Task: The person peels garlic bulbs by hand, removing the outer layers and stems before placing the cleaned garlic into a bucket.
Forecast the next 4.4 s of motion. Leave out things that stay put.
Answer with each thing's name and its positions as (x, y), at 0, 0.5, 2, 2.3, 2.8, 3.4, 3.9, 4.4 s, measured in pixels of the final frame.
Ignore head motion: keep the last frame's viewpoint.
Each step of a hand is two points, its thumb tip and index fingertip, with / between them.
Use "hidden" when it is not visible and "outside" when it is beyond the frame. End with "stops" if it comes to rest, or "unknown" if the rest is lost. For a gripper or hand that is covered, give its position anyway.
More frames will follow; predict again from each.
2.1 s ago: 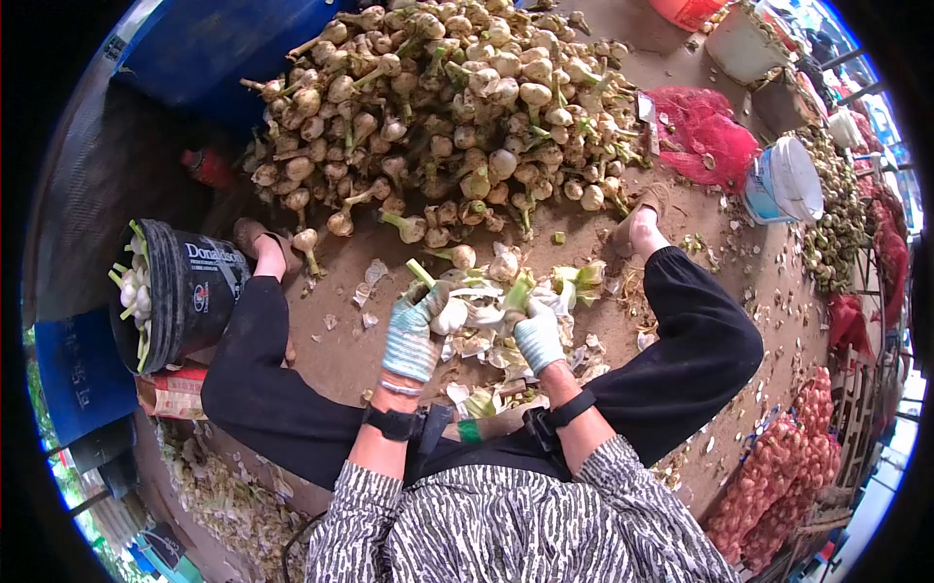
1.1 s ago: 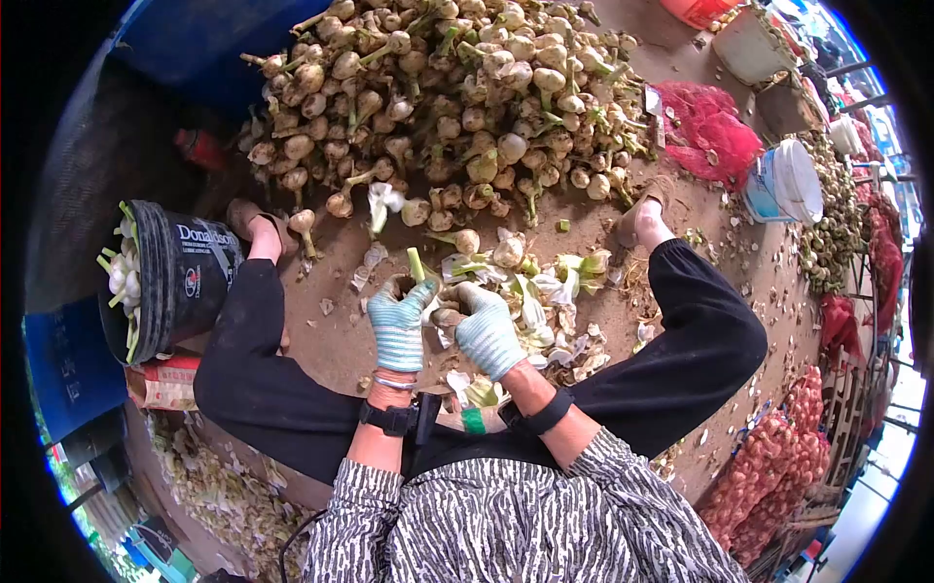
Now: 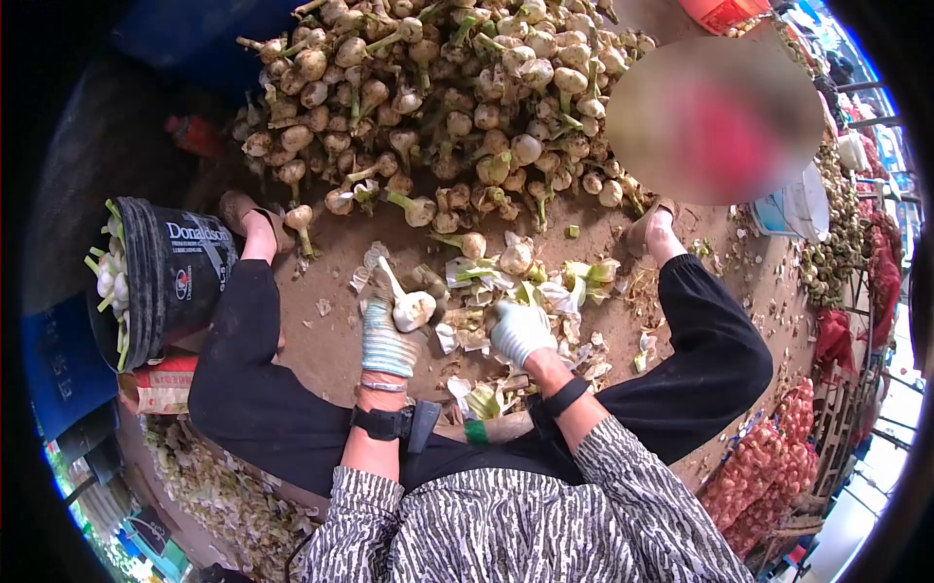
garlic bulb with green stem: (412, 309) outside hidden hidden hidden hidden hidden hidden
garlic bulb with thick green stem: (515, 258) (511, 274) (468, 366) (463, 357) (479, 392) (458, 379) (446, 405) (429, 342)
left hand: (382, 276)/(411, 280) (191, 11)/outside (436, 379)/(459, 340) (456, 376)/(457, 331) (476, 398)/(480, 352) (453, 409)/(458, 357) (431, 401)/(452, 353) (420, 309)/(431, 306)
right hand: (493, 318)/(497, 313) (510, 271)/(525, 270) (511, 343)/(499, 331) (503, 343)/(493, 331) (497, 373)/(484, 367) (502, 381)/(489, 370) (506, 394)/(495, 373) (545, 330)/(550, 323)

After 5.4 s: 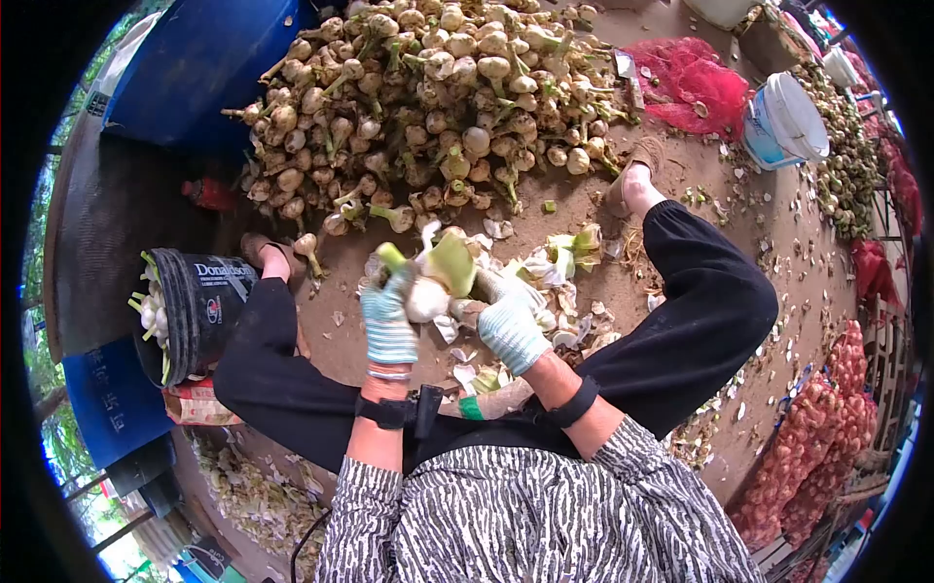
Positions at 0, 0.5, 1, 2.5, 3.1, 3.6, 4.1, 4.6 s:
garlic bulb with thick green stem: (425, 297) (417, 286) (474, 307) hidden hidden hidden hidden hidden
garlic bulb with green stem: hidden hidden hidden (518, 189) (430, 270) (448, 305) (442, 316) (455, 313)
left hand: (401, 268)/(408, 265) (393, 253)/(405, 255) (463, 274)/(475, 272) unknown
right hand: (460, 307)/(459, 286) (470, 303)/(474, 293) (506, 265)/(507, 243) (529, 202)/(529, 195) (453, 254)/(451, 246) (470, 294)/(469, 283) (464, 302)/(462, 290) (476, 295)/(466, 286)

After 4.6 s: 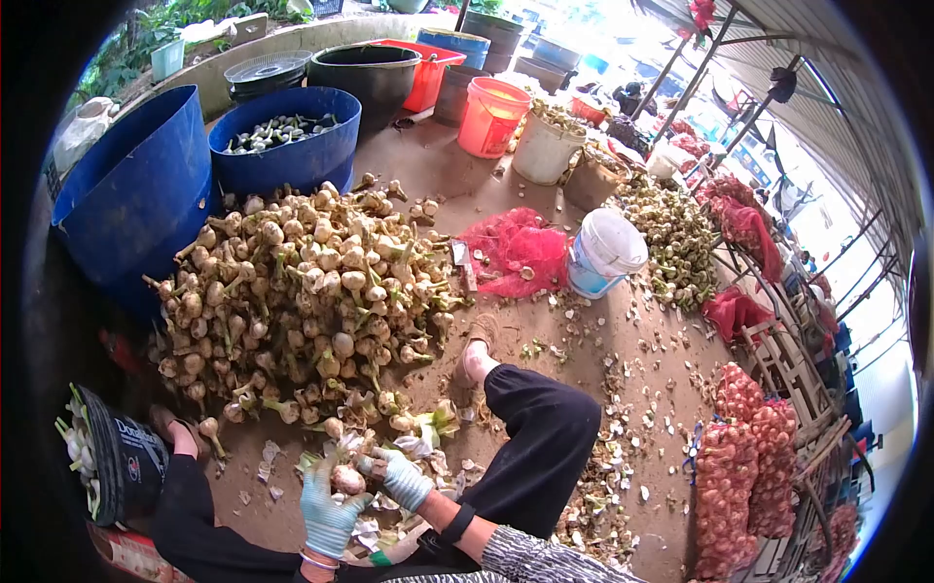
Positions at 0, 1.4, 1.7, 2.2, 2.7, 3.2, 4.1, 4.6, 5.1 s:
garlic bulb with green stem: (347, 477) (334, 462) (327, 455) (323, 425) (332, 433) (329, 438) (317, 433) (355, 474) (200, 213)
left hand: (369, 492)/(335, 462) (338, 460)/(326, 448) (320, 444)/(323, 440) (317, 435)/(324, 428) (325, 425)/(332, 417) (300, 413)/(317, 418) (289, 413)/(309, 413) (339, 457)/(348, 459) (163, 206)/(202, 211)
right hand: (360, 463)/(351, 459) (358, 467)/(352, 459) (353, 469)/(344, 463) (364, 464)/(354, 444) (364, 458)/(355, 445) (373, 455)/(368, 444) (378, 483)/(375, 477) (397, 414)/(404, 394) (393, 402)/(391, 395)

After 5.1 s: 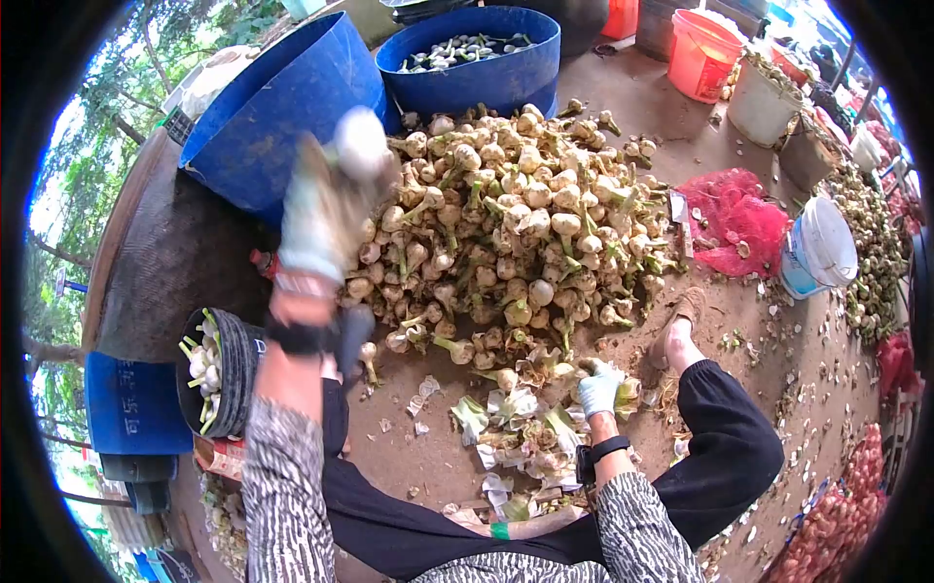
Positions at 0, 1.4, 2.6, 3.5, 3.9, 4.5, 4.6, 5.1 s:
garlic bulb with slender green stem: (590, 369) (501, 454) (478, 442) (474, 443) (481, 450) (472, 448) (458, 444) (487, 448)
left hand: (300, 139)/(363, 139) (521, 478)/(501, 433) (472, 439)/(481, 429) (463, 420)/(483, 419) (480, 429)/(492, 430) (455, 425)/(470, 430) (429, 420)/(459, 422) (470, 421)/(486, 425)
right hand: (580, 372)/(581, 363) (522, 441)/(515, 437) (505, 448)/(499, 439) (530, 458)/(545, 437) (498, 460)/(504, 435) (509, 451)/(512, 452) (528, 463)/(538, 458) (586, 396)/(596, 377)

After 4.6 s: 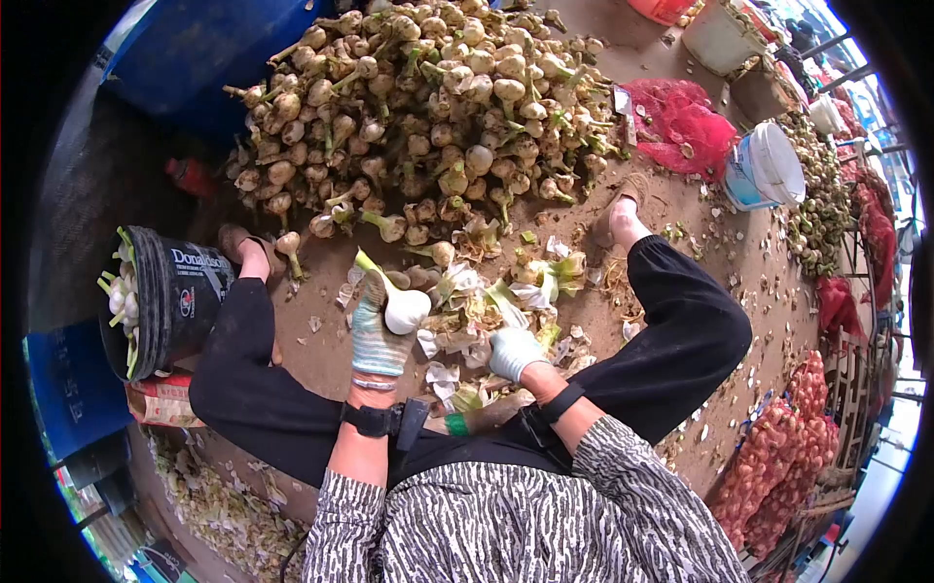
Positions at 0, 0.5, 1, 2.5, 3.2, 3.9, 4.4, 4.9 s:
garlic bulb with slender green stem: (404, 308) (433, 322) (356, 221) hidden hidden hidden hidden hidden
garlic bulb with green stem: hidden hidden (528, 267) (479, 320) (480, 315) (454, 310) (467, 309) (440, 304)
left hand: (368, 279)/(402, 280) (411, 292)/(429, 295) (315, 186)/(337, 191) (502, 350)/(477, 295) (503, 335)/(470, 293) (463, 309)/(446, 286) (455, 295)/(459, 288) (424, 273)/(450, 283)
right hand: (479, 339)/(489, 334) (534, 265)/(543, 245) (522, 272)/(527, 264) (499, 298)/(488, 289) (507, 296)/(492, 290) (490, 328)/(481, 310) (499, 318)/(492, 310) (515, 308)/(501, 292)

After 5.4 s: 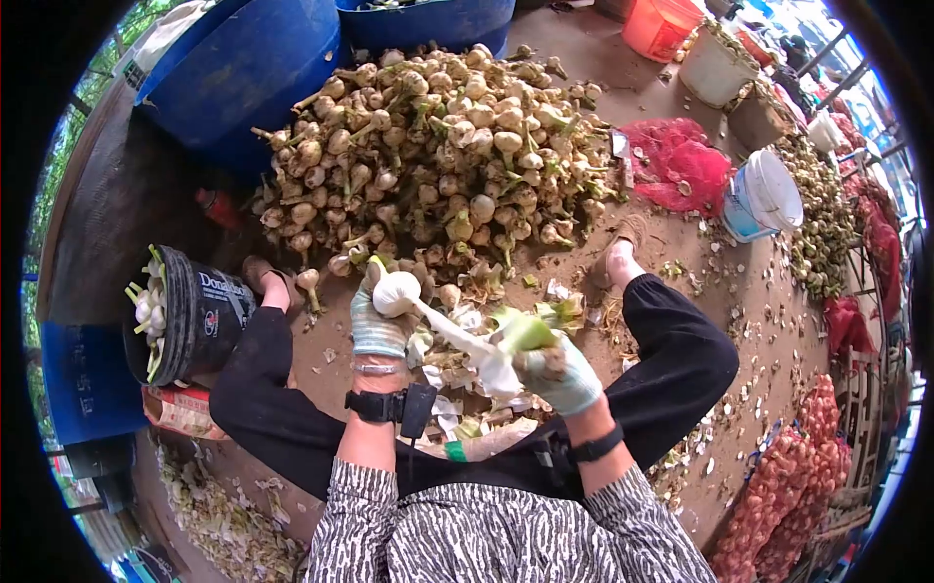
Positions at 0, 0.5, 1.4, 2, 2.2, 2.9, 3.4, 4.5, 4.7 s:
garlic bulb with green stem: (395, 293) (452, 298) (464, 327) (156, 205) hidden hidden hidden hidden hidden
brown-skinned garlic bulb: hidden hidden (592, 211) (560, 238) (491, 236) (460, 320) (464, 346) (452, 351) (421, 347)
left hand: (371, 264)/(395, 268) (424, 271)/(442, 278) (447, 303)/(461, 306) (144, 231)/(165, 213) (91, 192)/(109, 176) (475, 345)/(448, 298) (480, 366)/(460, 322) (469, 373)/(444, 326) (399, 329)/(432, 336)
right hand: (515, 354)/(511, 345) (474, 327)/(484, 306) (577, 226)/(583, 222) (568, 256)/(563, 248) (511, 256)/(508, 247) (487, 308)/(481, 306) (479, 322)/(476, 316) (476, 338)/(468, 334) (461, 361)/(453, 349)

